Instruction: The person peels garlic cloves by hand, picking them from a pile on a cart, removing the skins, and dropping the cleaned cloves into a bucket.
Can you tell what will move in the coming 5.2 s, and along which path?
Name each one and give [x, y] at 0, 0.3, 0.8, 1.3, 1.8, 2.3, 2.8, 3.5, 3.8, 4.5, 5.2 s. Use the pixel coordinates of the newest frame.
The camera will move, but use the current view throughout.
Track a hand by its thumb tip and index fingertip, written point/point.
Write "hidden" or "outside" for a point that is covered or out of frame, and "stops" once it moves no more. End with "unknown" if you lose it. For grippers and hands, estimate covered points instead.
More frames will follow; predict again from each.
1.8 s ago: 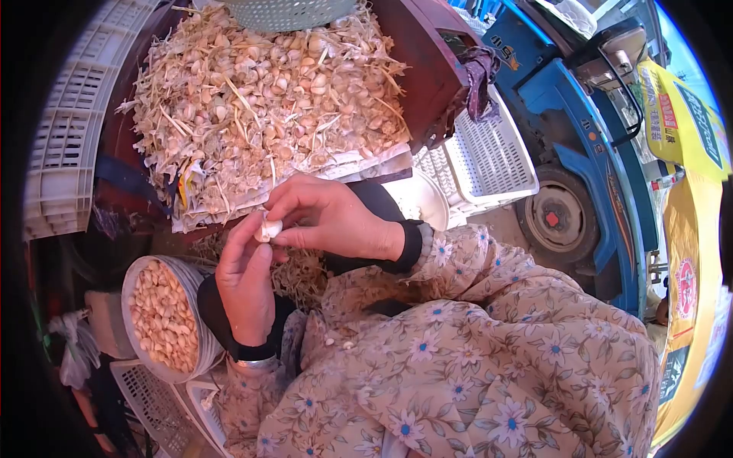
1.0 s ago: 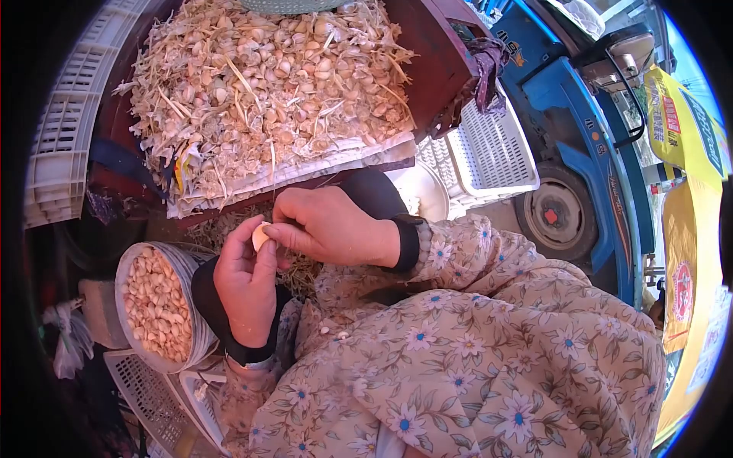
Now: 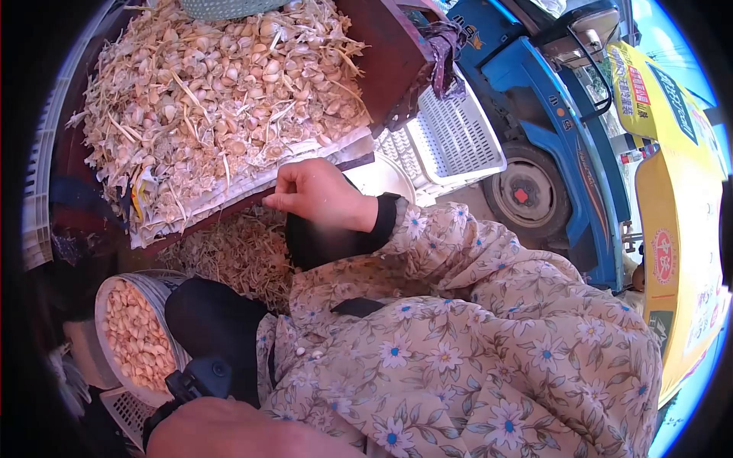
small pale garlic clove: hidden hidden hidden hidden [221, 190] [213, 233] [187, 289] [159, 404] hidden hidden hidden
small white garlic clove: hidden hidden hidden hidden hidden hidden hidden [217, 130] [211, 184] hidden hidden
left hand: outside outside outside [153, 315]/[151, 304] [133, 305]/[123, 294] [204, 242]/[204, 224] outside [156, 413]/[144, 397] [137, 340]/[126, 330] [262, 116]/[261, 107] [211, 144]/[213, 139]
right hand: [274, 198]/[287, 196] [303, 110]/[306, 106] [250, 123]/[252, 122] [250, 135]/[251, 132] [220, 200]/[215, 188] [223, 246]/[212, 226] [218, 140]/[217, 130] [213, 138]/[222, 133] [213, 191]/[209, 188] [368, 177]/[365, 166] [262, 97]/[258, 88]

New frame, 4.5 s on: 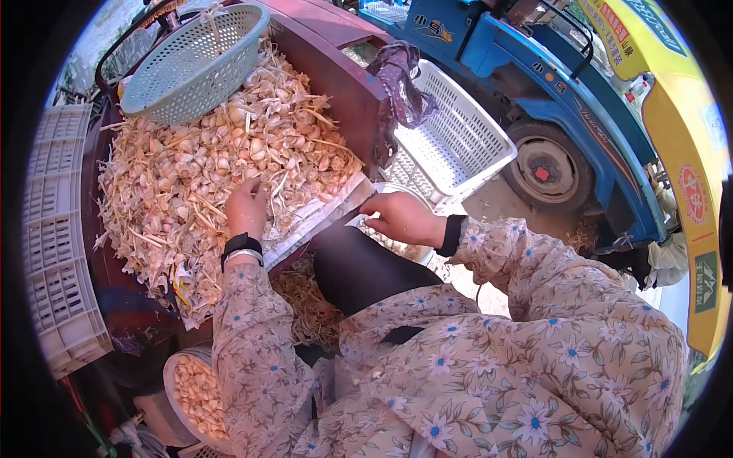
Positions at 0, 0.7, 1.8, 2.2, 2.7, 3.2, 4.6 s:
yellowish garlic clove: hidden hidden [329, 209] [325, 222] [319, 240] hidden hidden
white garlic clove: hidden hidden hidden [260, 205] [291, 253] [303, 282] [280, 322]
left hand: [263, 193]/[259, 184] [225, 237]/[225, 232] [250, 192]/[249, 189] [247, 206]/[260, 189] [283, 254]/[279, 246] [288, 282]/[293, 275] [258, 322]/[265, 319]
right hand: [371, 223]/[366, 213] [256, 177]/[250, 170] [331, 202]/[328, 209] [369, 218]/[366, 206] [299, 263]/[294, 249] [303, 286]/[296, 277] outside

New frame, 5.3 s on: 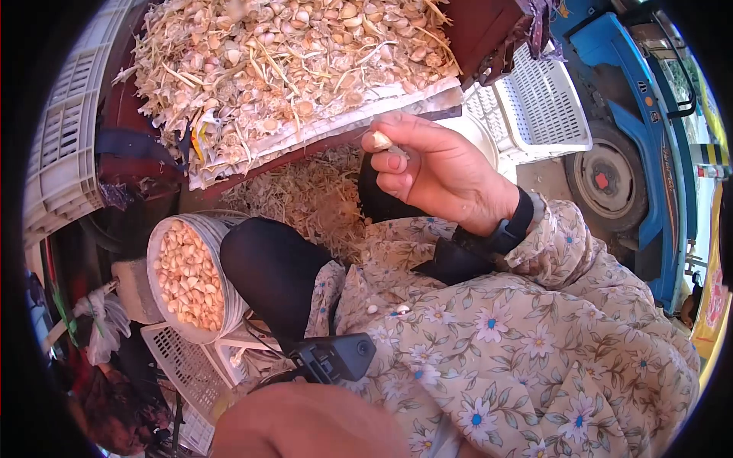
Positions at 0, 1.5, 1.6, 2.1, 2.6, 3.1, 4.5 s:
right hand: [387, 124]/[384, 127] [289, 191]/[277, 186] [319, 166]/[306, 161] [380, 40]/[383, 23] [406, 33]/[398, 25] [406, 27]/[394, 20] [372, 40]/[374, 22]

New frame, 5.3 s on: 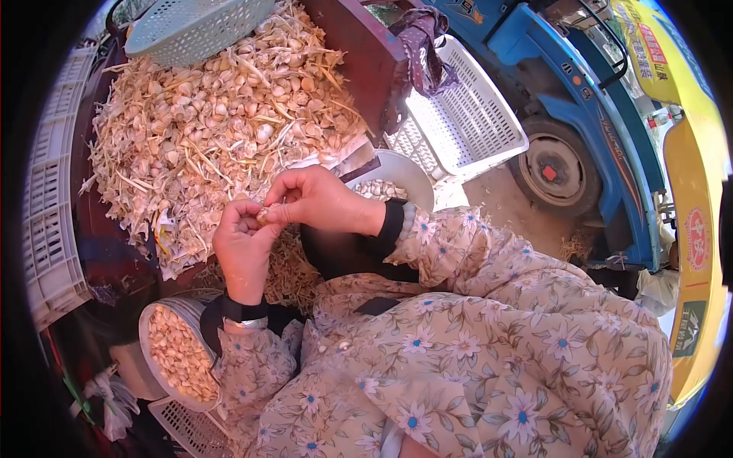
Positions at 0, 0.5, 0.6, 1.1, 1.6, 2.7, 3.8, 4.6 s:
small tan garlic clove: [263, 215] [257, 302] hidden hidden hidden hidden hidden hidden
pale garlic clove: hidden hidden hidden hidden hidden [234, 256] [253, 291] hidden
left hand: [280, 216]/[260, 209] [248, 293]/[257, 282] [234, 308]/[243, 294] [155, 367]/[152, 361] unknown
right hand: [272, 216]/[270, 207] [236, 275]/[231, 275] [224, 331]/[224, 327] [252, 153]/[250, 141] [266, 138]/[267, 126] [253, 266]/[233, 253] [266, 293]/[273, 286] [255, 160]/[258, 156]

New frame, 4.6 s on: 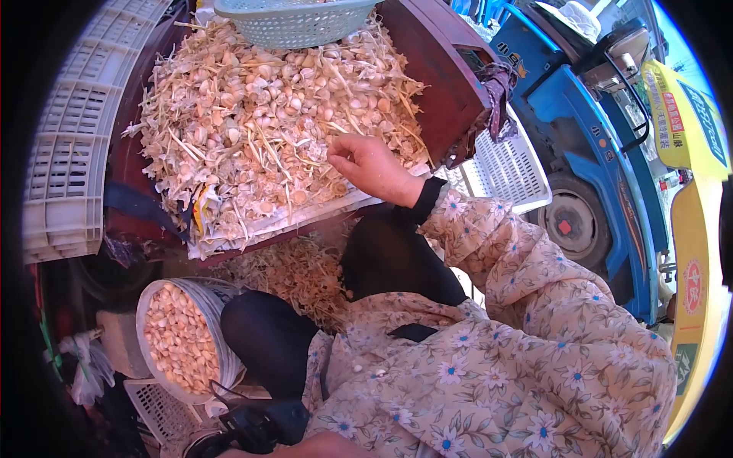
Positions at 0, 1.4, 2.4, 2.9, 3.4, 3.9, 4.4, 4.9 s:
pale garlic clove: hidden [300, 229] [308, 251] hidden hidden hidden hidden hidden
pinkish garlic clove: hidden [323, 143] [323, 227] [335, 216] [311, 239] [297, 268] [292, 289] [308, 301]
left hand: outside [290, 221]/[296, 212] [296, 254]/[297, 243] outside outside [167, 339]/[154, 341] [285, 303]/[278, 284] [313, 302]/[305, 296]
right hand: [334, 161]/[337, 158] [329, 131]/[316, 134] [315, 236]/[312, 234] [326, 220]/[324, 223] [303, 248]/[302, 249] [292, 279]/[292, 278] [293, 299]/[287, 285] [324, 308]/[314, 297]

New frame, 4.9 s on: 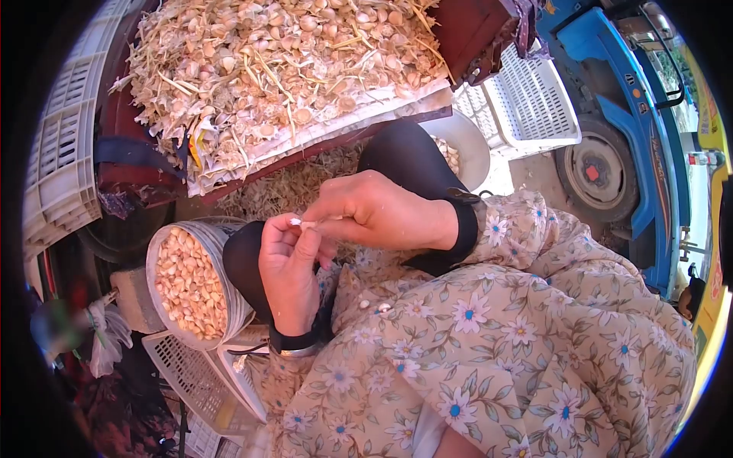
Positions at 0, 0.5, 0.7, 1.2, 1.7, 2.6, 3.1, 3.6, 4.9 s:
pinkish garlic clove: [305, 226] [314, 239] [319, 235] [291, 217] [270, 126] hidden hidden hidden hidden
cream garlic clove: hidden hidden hidden hidden [279, 41] [286, 78] [287, 73] [272, 92] hidden
left hand: [310, 227]/[303, 221] [288, 227]/[307, 220] [296, 219]/[313, 214] [281, 195]/[293, 194] [264, 98]/[276, 94] [279, 84]/[282, 83] [279, 85]/[290, 76] [273, 95]/[289, 88] [256, 90]/[270, 88]
right hand: [322, 233]/[311, 221] [341, 139]/[307, 159] [346, 133]/[311, 153] [319, 127]/[311, 115] [283, 48]/[285, 37] [291, 72]/[290, 76] [293, 65]/[288, 65] [283, 120]/[270, 111] [296, 39]/[302, 27]

